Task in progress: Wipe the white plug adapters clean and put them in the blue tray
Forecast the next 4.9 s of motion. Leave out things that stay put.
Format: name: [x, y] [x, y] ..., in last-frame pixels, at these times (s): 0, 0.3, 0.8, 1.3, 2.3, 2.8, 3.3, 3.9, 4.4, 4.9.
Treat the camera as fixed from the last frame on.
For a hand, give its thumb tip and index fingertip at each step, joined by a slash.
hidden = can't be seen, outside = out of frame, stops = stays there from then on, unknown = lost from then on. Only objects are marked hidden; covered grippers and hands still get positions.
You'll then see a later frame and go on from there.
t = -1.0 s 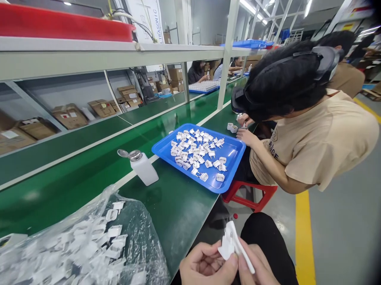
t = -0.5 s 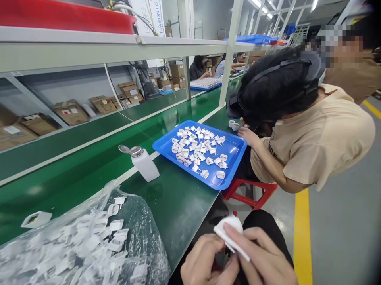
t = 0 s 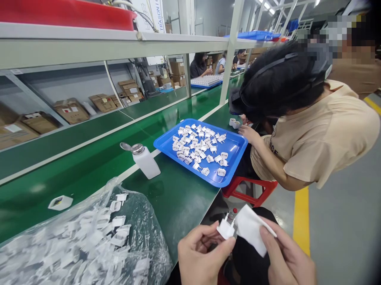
white wiping cloth: [252, 227] [247, 224] [259, 224] [248, 209] [249, 225] hidden hidden [185, 214] [182, 211] [188, 223]
white plug adapter: [226, 229] [224, 220] [207, 172] [202, 172] stops
white plug adapter: hidden hidden hidden hidden [118, 225] [129, 233] [181, 213] [181, 216] stops
left hand: [236, 238]/[224, 229] [221, 218]/[229, 222] [211, 176]/[203, 169] [130, 242]/[125, 221] [123, 233]/[130, 229] [126, 232]/[133, 223] [175, 211]/[178, 203] [179, 222]/[187, 212] [179, 223]/[186, 211] [177, 223]/[184, 212]
right hand: [255, 229]/[251, 220] [251, 227]/[244, 211] [265, 226]/[260, 220] [233, 121]/[232, 121] [235, 121]/[234, 120] unknown

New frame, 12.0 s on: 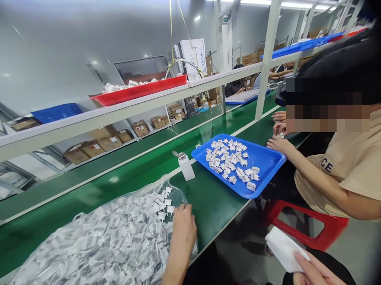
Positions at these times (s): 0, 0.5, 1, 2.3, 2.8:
white wiping cloth: [259, 242] [248, 247] [250, 260] [209, 220] [212, 229]
white plug adapter: [193, 219] [198, 218] [206, 217] [207, 226] [206, 232]
left hand: [194, 215]/[200, 207] [194, 214]/[202, 219] [206, 223]/[202, 213] [202, 230]/[211, 226] [203, 231]/[210, 230]

